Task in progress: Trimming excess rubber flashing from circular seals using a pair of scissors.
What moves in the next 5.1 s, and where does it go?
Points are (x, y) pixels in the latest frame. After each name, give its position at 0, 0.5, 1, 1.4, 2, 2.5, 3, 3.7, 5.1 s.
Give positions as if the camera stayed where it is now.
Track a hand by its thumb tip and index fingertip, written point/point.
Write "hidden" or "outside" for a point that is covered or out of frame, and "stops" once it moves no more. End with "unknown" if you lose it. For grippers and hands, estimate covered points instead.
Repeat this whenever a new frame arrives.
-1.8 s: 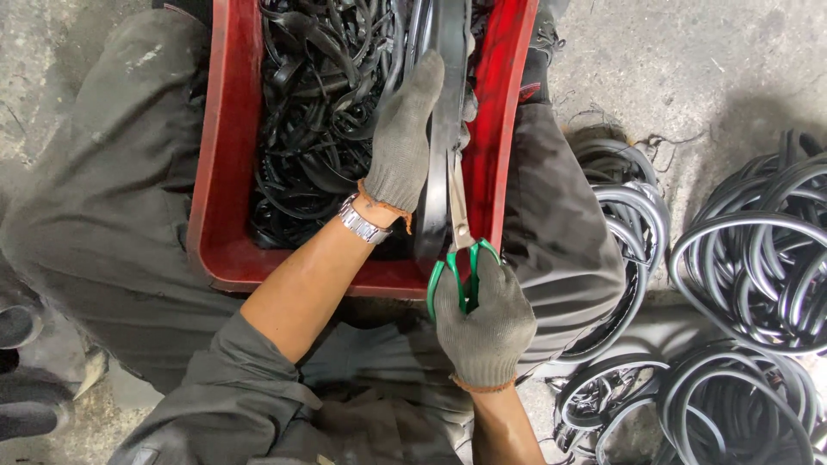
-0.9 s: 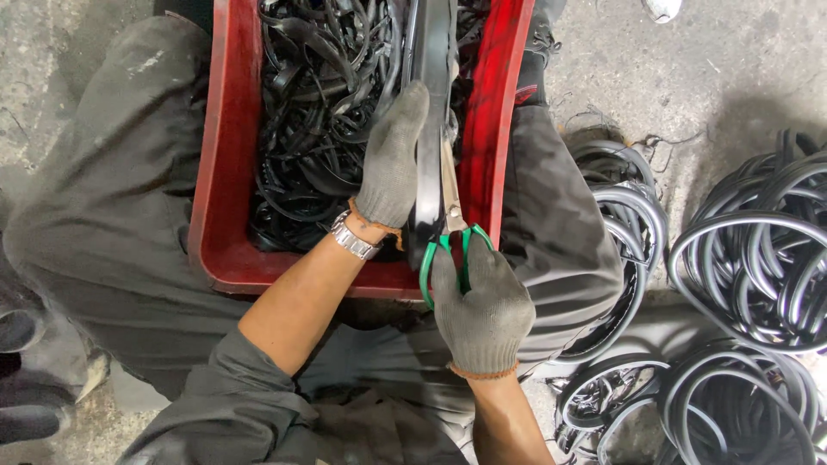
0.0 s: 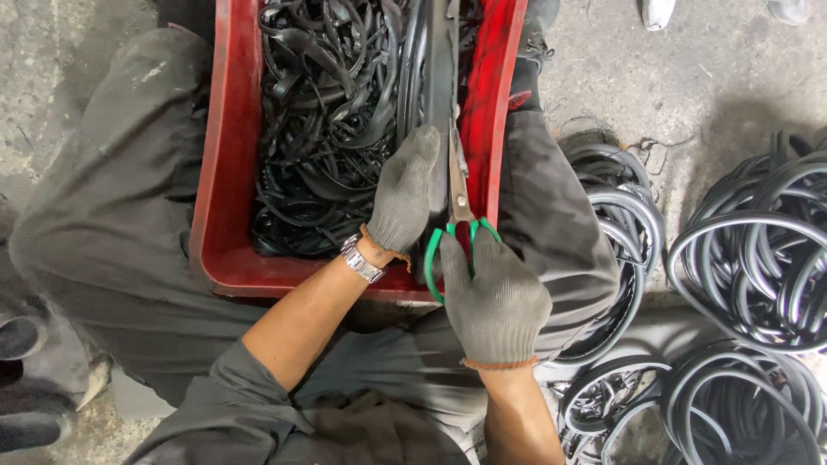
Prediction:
green-handled scissors: (460, 209) (478, 140) (485, 57) (469, 88) (512, 195) (435, 218) (437, 192) (467, 126) (580, 198)
black rubber ring seal: (429, 114) (434, 131) (445, 139) (437, 139) (442, 29) (407, 71) (418, 68) (387, 82) (468, 157)
left hand: (431, 138)/(452, 139) (438, 155)/(457, 157) (462, 181)/(468, 196) (403, 49)/(450, 60) (424, 28)/(469, 24) (390, 40)/(435, 57) (404, 73)/(436, 97) (392, 81)/(399, 68) unknown
right hand: (448, 235)/(476, 240) (470, 160)/(499, 184) (483, 68)/(521, 101) (480, 100)/(492, 139) (517, 225)/(504, 211) (426, 250)/(446, 233) (423, 218)/(444, 218) (461, 147)/(470, 141) (568, 235)/(574, 207)

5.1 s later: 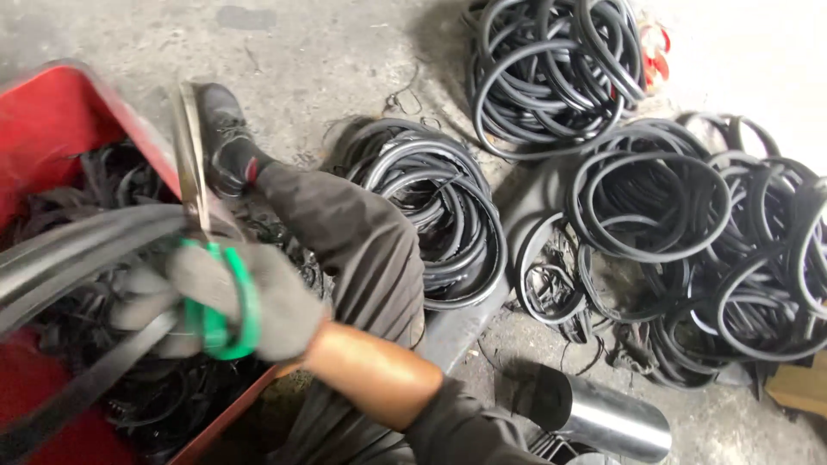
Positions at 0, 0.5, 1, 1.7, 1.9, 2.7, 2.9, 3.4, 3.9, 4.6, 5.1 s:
green-handled scissors: (204, 239) (325, 27) (609, 160) (413, 210) (403, 196) (456, 160) (482, 161) (641, 152) (391, 96) (143, 253) (227, 275)
black rubber ring seal: (78, 304) (237, 91) (598, 56) hidden hidden hidden hidden hidden hidden hidden hidden
black rubber ring seal: hidden hidden hidden hidden hidden (465, 186) (469, 205) (552, 205) (323, 145) (51, 374) (122, 360)
right hand: (217, 270)/(228, 239) (292, 21)/outside (582, 165)/(586, 175) (402, 213)/(414, 222) (393, 201)/(408, 212) (309, 207)/(314, 203) (361, 173)/(364, 166) (623, 165)/(621, 153) (417, 130)/(395, 123) (136, 263)/(152, 272) (229, 337)/(233, 284)

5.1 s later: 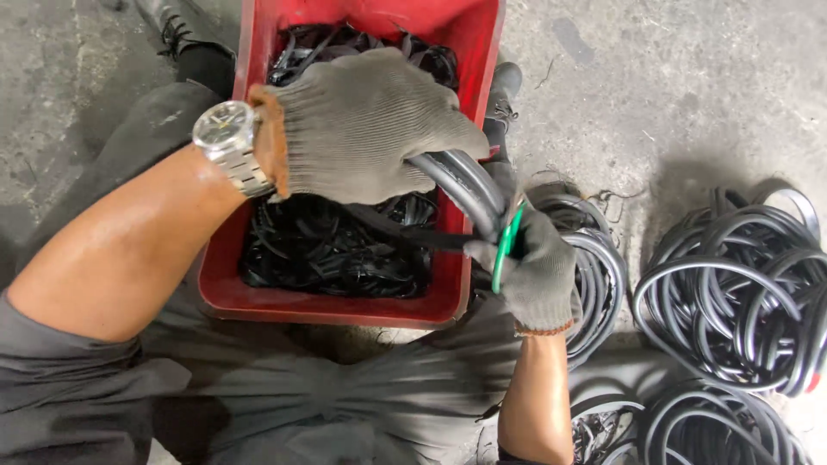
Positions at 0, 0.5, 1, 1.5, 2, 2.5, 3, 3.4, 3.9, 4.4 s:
green-handled scissors: (516, 213) (491, 254) (503, 248) (518, 231) (519, 232) (517, 241) (510, 238) (504, 236) (480, 267) (498, 295)
black rubber ring seal: (420, 194) (405, 167) (413, 165) (423, 171) (426, 171) (425, 180) (420, 192) (417, 181) (406, 174) (450, 157)
left hand: (432, 187)/(471, 158) (433, 187)/(432, 187) (445, 253)/(443, 251) (253, 194)/(256, 189) (302, 222)/(316, 221) (372, 248)/(376, 249) (446, 197)/(447, 211) (350, 208)/(316, 215) (362, 114)/(414, 125) (427, 100)/(482, 94)
right hand: (465, 249)/(502, 220) (453, 272)/(477, 263) (472, 257)/(489, 263) (482, 236)/(507, 215) (485, 239)/(506, 227) (478, 245)/(501, 248) (469, 254)/(492, 247) (466, 255)/(488, 250) (444, 283)/(469, 271) (455, 306)/(478, 295)

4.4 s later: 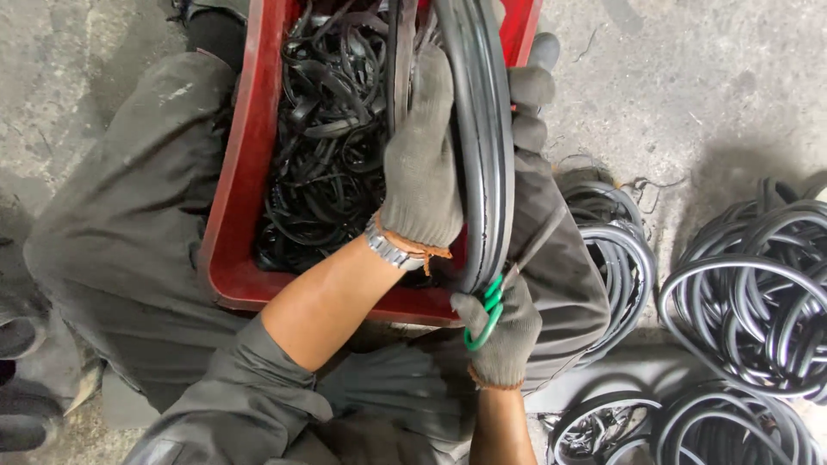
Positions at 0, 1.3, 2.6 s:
green-handled scissors: (504, 282) (484, 296) (491, 304)
black rubber ring seal: (455, 129) (448, 173) (450, 177)
left hand: (428, 62)/(498, 53) (452, 117)/(498, 148) (456, 127)/(496, 157)
right hand: (457, 293)/(482, 280) (465, 314)/(498, 308) (475, 319)/(493, 332)

